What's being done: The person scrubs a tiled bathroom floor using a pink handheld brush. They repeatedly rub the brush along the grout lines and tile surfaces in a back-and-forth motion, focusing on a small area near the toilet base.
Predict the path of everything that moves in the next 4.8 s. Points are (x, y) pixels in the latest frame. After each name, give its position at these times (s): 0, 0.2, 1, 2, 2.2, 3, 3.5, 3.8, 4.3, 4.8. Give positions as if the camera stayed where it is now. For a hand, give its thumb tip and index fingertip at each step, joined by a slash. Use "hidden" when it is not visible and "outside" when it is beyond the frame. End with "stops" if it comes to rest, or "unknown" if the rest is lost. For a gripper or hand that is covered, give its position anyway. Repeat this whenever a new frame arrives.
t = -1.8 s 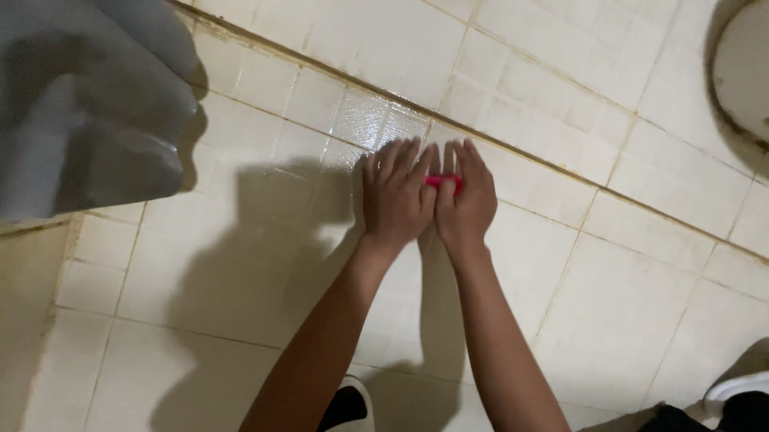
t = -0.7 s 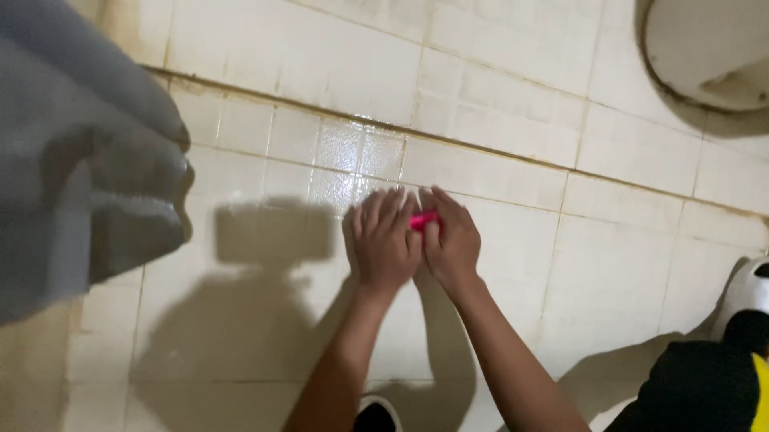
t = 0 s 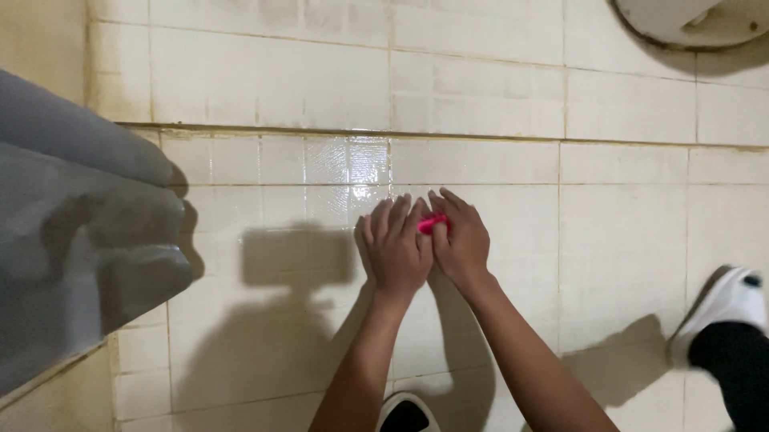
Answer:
pink scrub brush: (429, 224) (433, 214) (542, 226) (635, 198) (616, 184) (588, 202) (573, 189) (569, 172) (578, 183) (580, 192)
left hand: (421, 231)/(416, 202) (428, 218)/(423, 191) (540, 212)/(518, 182) (622, 201)/(623, 174) (601, 184)/(604, 159) (578, 201)/(572, 171) (572, 202)/(563, 155) (562, 191)/(558, 139) (569, 201)/(567, 152) (575, 205)/(568, 161)
right hand: (441, 222)/(433, 197) (445, 209)/(439, 184) (557, 208)/(545, 198) (654, 189)/(644, 175) (636, 178)/(626, 164) (611, 190)/(598, 174) (588, 185)/(582, 158) (579, 190)/(584, 146) (586, 190)/(585, 155) (593, 195)/(588, 158)

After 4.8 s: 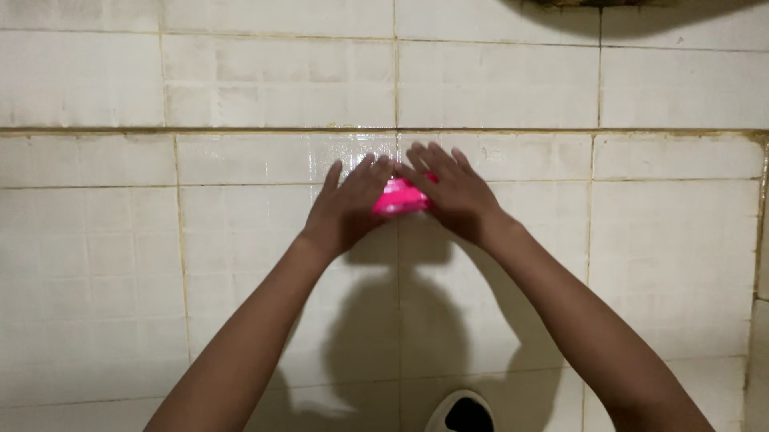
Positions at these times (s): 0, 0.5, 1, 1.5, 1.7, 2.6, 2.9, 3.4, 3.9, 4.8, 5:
pink scrub brush: (400, 198) (398, 205) (398, 201) (388, 176) (387, 215) (516, 245) (526, 241) (361, 279) (363, 278) (363, 257) (368, 244)
left hand: (394, 212)/(387, 161) (393, 225)/(386, 172) (389, 217)/(382, 164) (382, 199)/(368, 141) (380, 234)/(365, 183) (499, 265)/(505, 211) (508, 261)/(516, 208) (340, 291)/(347, 243) (341, 293)/(349, 254) (342, 272)/(349, 226) (346, 259)/(352, 210)
right hand: (420, 201)/(399, 158) (420, 212)/(401, 169) (413, 206)/(399, 162) (405, 186)/(390, 140) (405, 217)/(385, 181) (527, 261)/(526, 212) (534, 258)/(538, 208) (388, 296)/(360, 254) (388, 295)/(365, 256) (389, 270)/(364, 232) (393, 259)/(371, 217)

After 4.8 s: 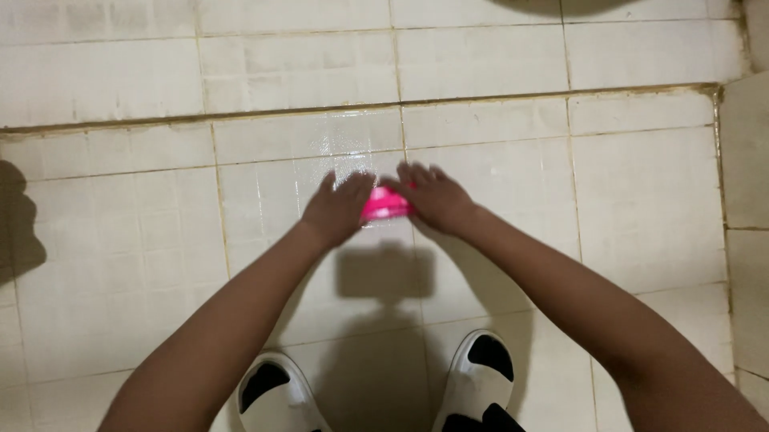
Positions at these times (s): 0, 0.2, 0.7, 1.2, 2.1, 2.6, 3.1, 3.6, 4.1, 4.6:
pink scrub brush: (386, 203) (389, 191) (389, 187) (388, 187) (395, 234) (393, 229) (390, 216) (390, 193) (385, 179) (392, 186)
left hand: (368, 220)/(370, 179) (370, 209)/(372, 164) (370, 204)/(372, 160) (370, 202)/(373, 161) (373, 248)/(383, 208) (376, 244)/(383, 204) (375, 233)/(381, 192) (369, 208)/(377, 168) (367, 195)/(372, 152) (373, 202)/(381, 161)
right hand: (410, 211)/(386, 178) (412, 201)/(391, 163) (417, 194)/(390, 160) (418, 193)/(390, 158) (426, 238)/(394, 213) (420, 240)/(393, 209) (413, 226)/(391, 189) (412, 202)/(392, 165) (415, 186)/(387, 150) (422, 194)/(393, 160)

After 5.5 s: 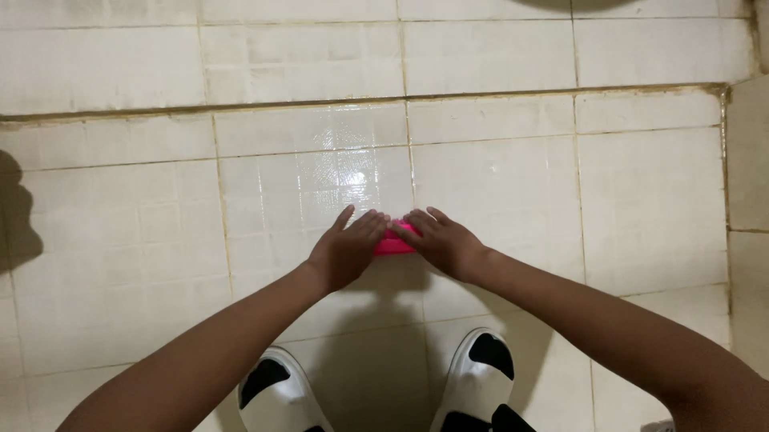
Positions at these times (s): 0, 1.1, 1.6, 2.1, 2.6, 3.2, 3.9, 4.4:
pink scrub brush: (393, 239) (391, 220) (390, 195) (384, 122) (352, 203) (442, 163) (382, 189) (369, 181)
left hand: (370, 246)/(383, 214) (368, 231)/(378, 198) (367, 211)/(375, 177) (364, 138)/(366, 98) (337, 223)/(333, 186) (374, 208)/(377, 162) (336, 219)/(337, 173) (344, 212)/(340, 168)
right hand: (423, 247)/(394, 221) (416, 229)/(389, 195) (410, 201)/(388, 167) (407, 138)/(384, 86) (375, 209)/(351, 175) (463, 190)/(463, 138) (404, 199)/(393, 159) (395, 209)/(377, 158)

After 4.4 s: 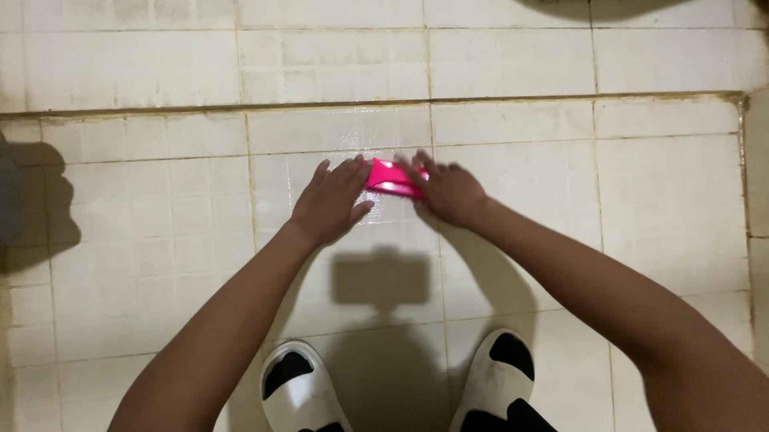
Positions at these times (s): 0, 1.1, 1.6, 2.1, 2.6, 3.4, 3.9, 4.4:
pink scrub brush: (394, 178) (440, 164) (439, 185) (446, 187) (448, 195) (460, 178) (445, 187) (454, 164)
left hand: (370, 207)/(367, 164) (379, 199)/(373, 163) (373, 221)/(377, 195) (378, 227)/(381, 200) (378, 227)/(379, 203) (393, 207)/(400, 183) stops
right hand: (418, 206)/(402, 156) (440, 190)/(424, 159) (436, 201)/(419, 179) (440, 201)/(425, 180) (448, 212)/(427, 191) (460, 189)/(450, 164) (447, 204)/(436, 176) (463, 186)/(473, 139)

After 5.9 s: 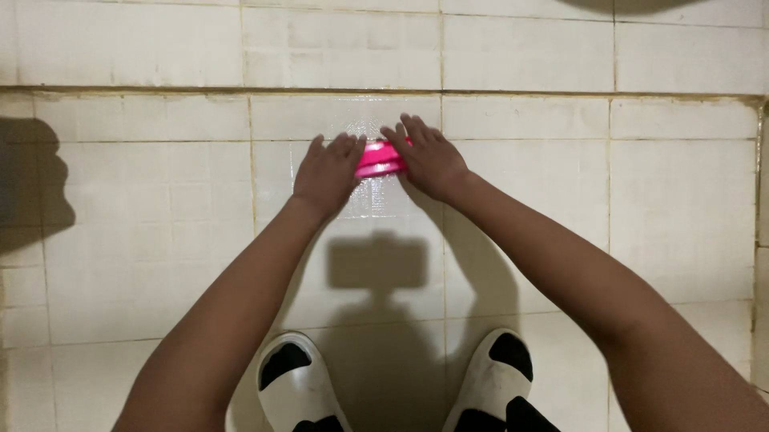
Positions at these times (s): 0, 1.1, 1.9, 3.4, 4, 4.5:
pink scrub brush: (379, 158) (373, 172) (386, 188) (369, 175) (373, 170) (373, 180)
left hand: (358, 179)/(361, 136) (354, 195)/(356, 155) (354, 193)/(366, 164) (351, 194)/(355, 155) (350, 192)/(356, 155) (353, 201)/(359, 165)
right hand: (402, 166)/(387, 128) (399, 184)/(382, 151) (410, 200)/(399, 165) (399, 180)/(381, 148) (396, 179)/(386, 144) (401, 187)/(384, 156)

